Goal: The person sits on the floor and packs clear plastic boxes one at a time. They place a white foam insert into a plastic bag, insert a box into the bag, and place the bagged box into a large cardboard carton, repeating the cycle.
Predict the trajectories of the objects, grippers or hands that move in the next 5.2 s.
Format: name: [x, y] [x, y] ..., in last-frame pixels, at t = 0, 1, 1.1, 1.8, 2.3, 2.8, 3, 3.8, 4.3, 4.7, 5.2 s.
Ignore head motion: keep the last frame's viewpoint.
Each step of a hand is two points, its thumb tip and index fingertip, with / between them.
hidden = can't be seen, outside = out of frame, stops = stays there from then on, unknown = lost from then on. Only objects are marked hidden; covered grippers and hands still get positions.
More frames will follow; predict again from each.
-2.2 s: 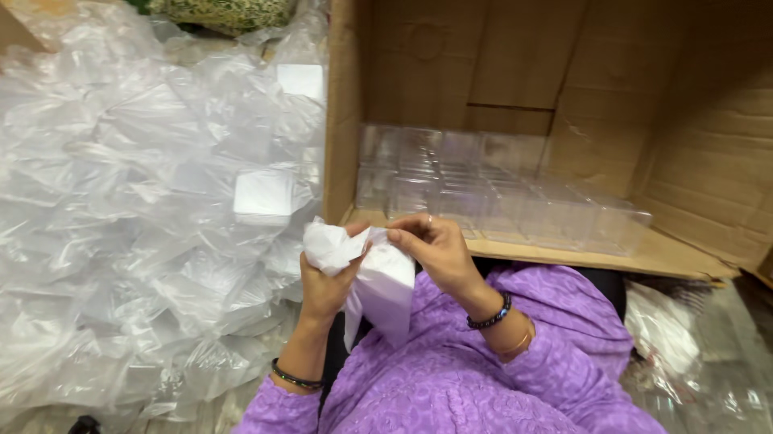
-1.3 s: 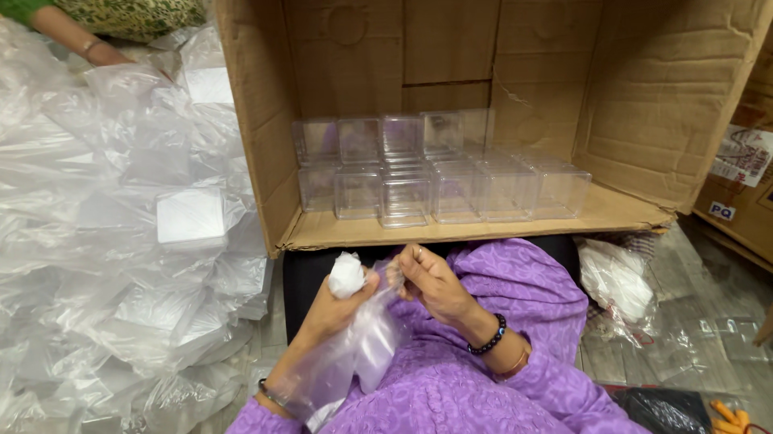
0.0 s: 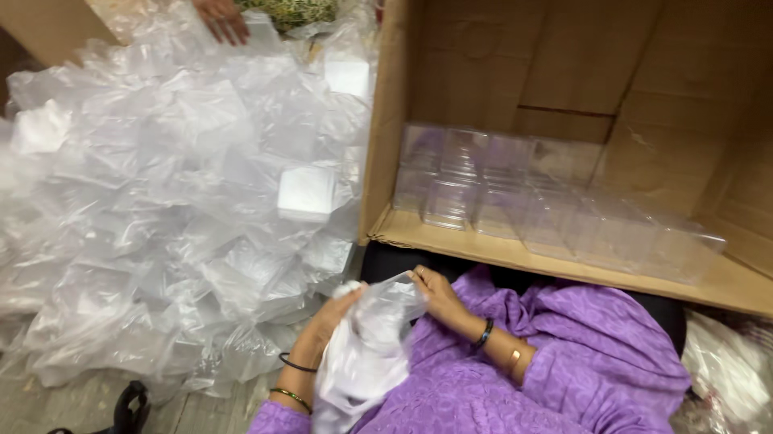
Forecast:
bunch of white plastic bags: [344, 356] [173, 227] [166, 337] [232, 423] [278, 383] [297, 271] [292, 239] [302, 204] [342, 317] [339, 238] [327, 302]
heap of bagged plastic boxes: [187, 205] [187, 205] [187, 205] [187, 231] [171, 211] [158, 175] [156, 162] [179, 139] [228, 151] stops
left hand: [359, 297]/[369, 299] [171, 216]/[149, 210] [186, 290]/[166, 285] [267, 363]/[213, 349] [310, 316]/[266, 317] [300, 218]/[277, 211] [290, 176]/[271, 173] [299, 159]/[288, 162] [357, 287]/[352, 277] [343, 186]/[342, 186] [342, 254]/[349, 246]
right hand: [406, 275]/[413, 288] [341, 308]/[344, 298] [336, 352]/[333, 333] [316, 368]/[336, 334] [327, 253]/[351, 268] [326, 168]/[343, 190] [302, 137]/[329, 169] [312, 83]/[307, 120] [257, 215]/[254, 188] [412, 283]/[413, 266] [455, 283]/[459, 264]

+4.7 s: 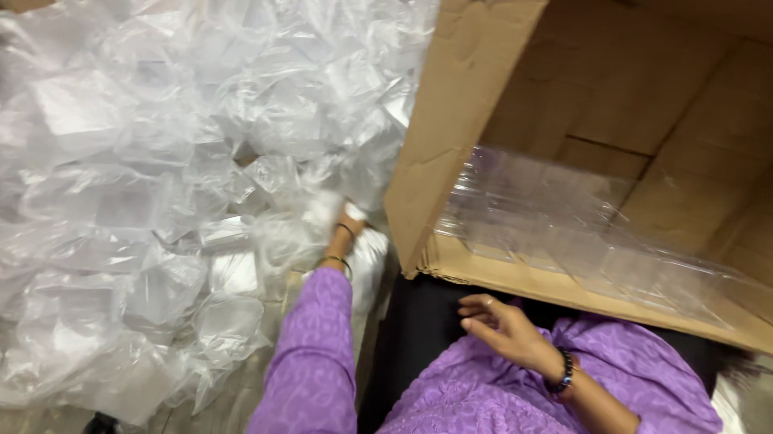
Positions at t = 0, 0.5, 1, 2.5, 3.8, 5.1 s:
bunch of white plastic bags: [365, 256] [371, 340] [443, 226] [438, 214] [461, 301] [397, 305]
left hand: [377, 201]/[371, 198] [390, 287]/[393, 276] [464, 176]/[442, 159] [473, 176]/[439, 164] [495, 262]/[482, 242] [425, 256]/[406, 249]
right hand: [465, 325]/[461, 303] [523, 336]/[523, 314] [633, 190]/[668, 165] [581, 214]/[607, 180] [642, 320]/[683, 287] [644, 317]/[680, 282]

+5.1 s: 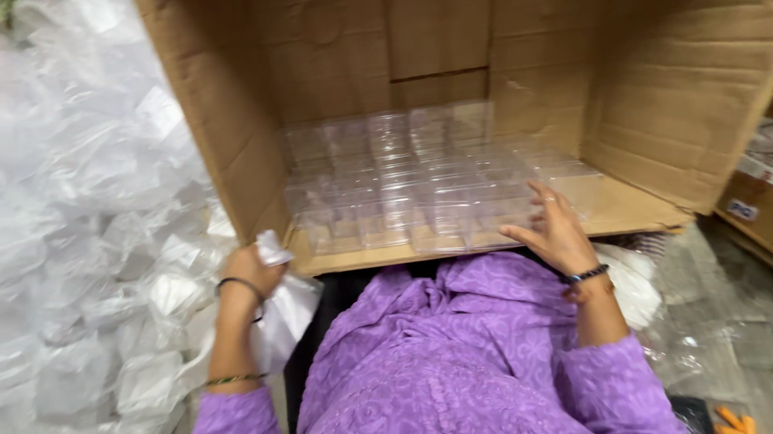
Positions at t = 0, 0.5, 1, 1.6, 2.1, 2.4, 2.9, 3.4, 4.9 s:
bunch of white plastic bags: [284, 307] [322, 289] [324, 287] [316, 300] [314, 290] [331, 313] [334, 317] [335, 308] [342, 301]
clear plastic box: [489, 221] [451, 219] [449, 214] [362, 200] [374, 229] [383, 235] stops
clear plastic box: [431, 130] [431, 130] [431, 130] [431, 130] [431, 130] [431, 130] [431, 130] [435, 131] [463, 130]
left hand: [294, 253]/[278, 252] [327, 243]/[310, 238] [340, 241]/[325, 233] [315, 247]/[309, 239] [319, 242]/[316, 228] [354, 275]/[335, 245] [365, 267]/[344, 250] [352, 275]/[333, 256] [344, 280]/[336, 262]
right hand: [503, 230]/[530, 182] [441, 246]/[429, 189] [449, 231]/[450, 179] [363, 203]/[367, 153] [379, 245]/[368, 207] [399, 238]/[399, 199] [475, 236]/[506, 197] [426, 140]/[432, 104] [458, 133]/[468, 104]

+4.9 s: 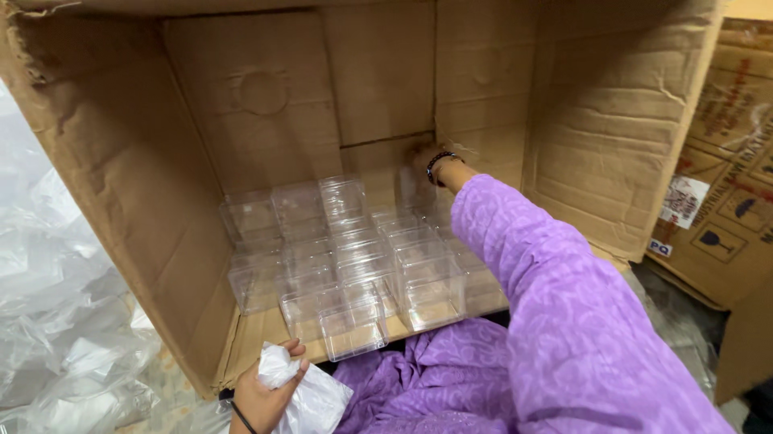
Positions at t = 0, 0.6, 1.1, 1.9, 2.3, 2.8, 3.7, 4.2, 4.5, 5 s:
bunch of white plastic bags: [304, 392] [312, 414] [291, 396] [280, 389] [294, 387] [294, 390] [298, 415] outside [324, 423] outside
clear plastic box: [417, 187] [524, 283] [530, 262] [531, 268] hidden hidden hidden hidden hidden hidden
clear plastic box: [343, 200] [343, 200] [343, 200] [343, 200] [343, 200] [347, 207] [300, 293] [303, 329] stops
left hand: [305, 366]/[294, 344] [317, 368]/[312, 351] [290, 341]/[274, 331] [274, 332]/[262, 323] [285, 336]/[275, 326] [293, 337]/[287, 333] [315, 353]/[296, 338] [269, 379]/[261, 365] [334, 387]/[324, 366] [343, 406]/[322, 423]
right hand: [412, 190]/[419, 161] [542, 272]/[539, 232] [533, 261]/[553, 238] [550, 250]/[566, 233] [493, 210]/[515, 186] [333, 198]/[337, 168] [299, 297]/[298, 245] outside/[319, 374] [359, 379]/[350, 365] outside/[390, 393]

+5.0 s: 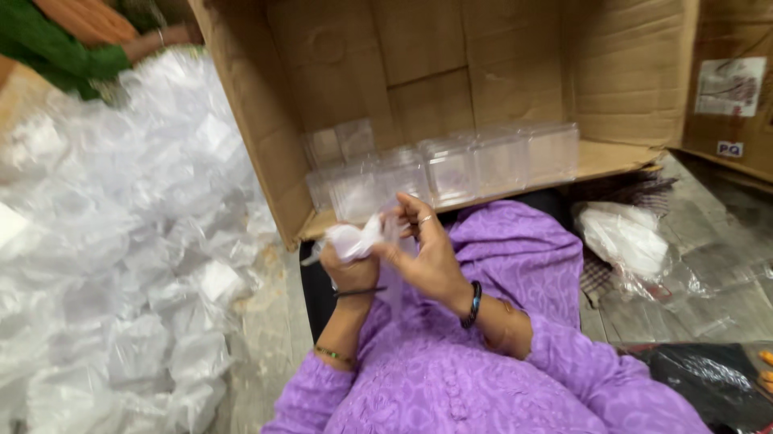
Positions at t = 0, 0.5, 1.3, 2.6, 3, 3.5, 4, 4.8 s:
bunch of white plastic bags: [368, 253] [359, 275] [305, 331] [306, 389] [257, 331] [279, 286] [350, 276] [372, 278]
thin clear plastic bag: hidden [383, 274] [369, 308] [351, 327] [219, 277] [203, 272] stops
left hand: [376, 223]/[361, 233] [369, 236]/[359, 237] [326, 290]/[336, 278] [326, 320]/[337, 308] [199, 285]/[216, 286] [247, 253]/[250, 238] [356, 247]/[343, 252] [380, 237]/[377, 249]
right hand: [390, 244]/[405, 201] [395, 218]/[392, 220] [398, 238]/[401, 240] [325, 272]/[333, 271] [334, 269]/[334, 258] [315, 258]/[308, 239] [376, 232]/[374, 225] [401, 222]/[397, 225]

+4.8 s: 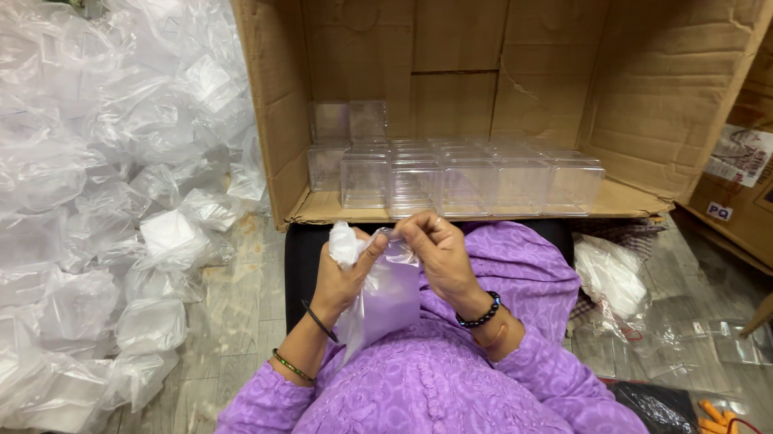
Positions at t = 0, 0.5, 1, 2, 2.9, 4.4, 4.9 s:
bunch of white plastic bags: [368, 283] [372, 287] [370, 293] [316, 273] [223, 288] [373, 288] [359, 296]
thin clear plastic bag: [389, 289] [392, 293] [391, 293] [346, 267] [169, 226] [170, 213] [170, 213]
left hand: [384, 241]/[377, 251] [383, 239]/[379, 246] [395, 244]/[386, 255] [310, 222]/[315, 217] [165, 221]/[179, 240] [391, 239]/[388, 244] [389, 259]/[396, 261]
right hand: [410, 230]/[405, 232] [410, 233]/[401, 229] [414, 234]/[411, 241] [380, 224]/[383, 230] [330, 260]/[331, 248] [419, 222]/[412, 234] [456, 239]/[456, 246]

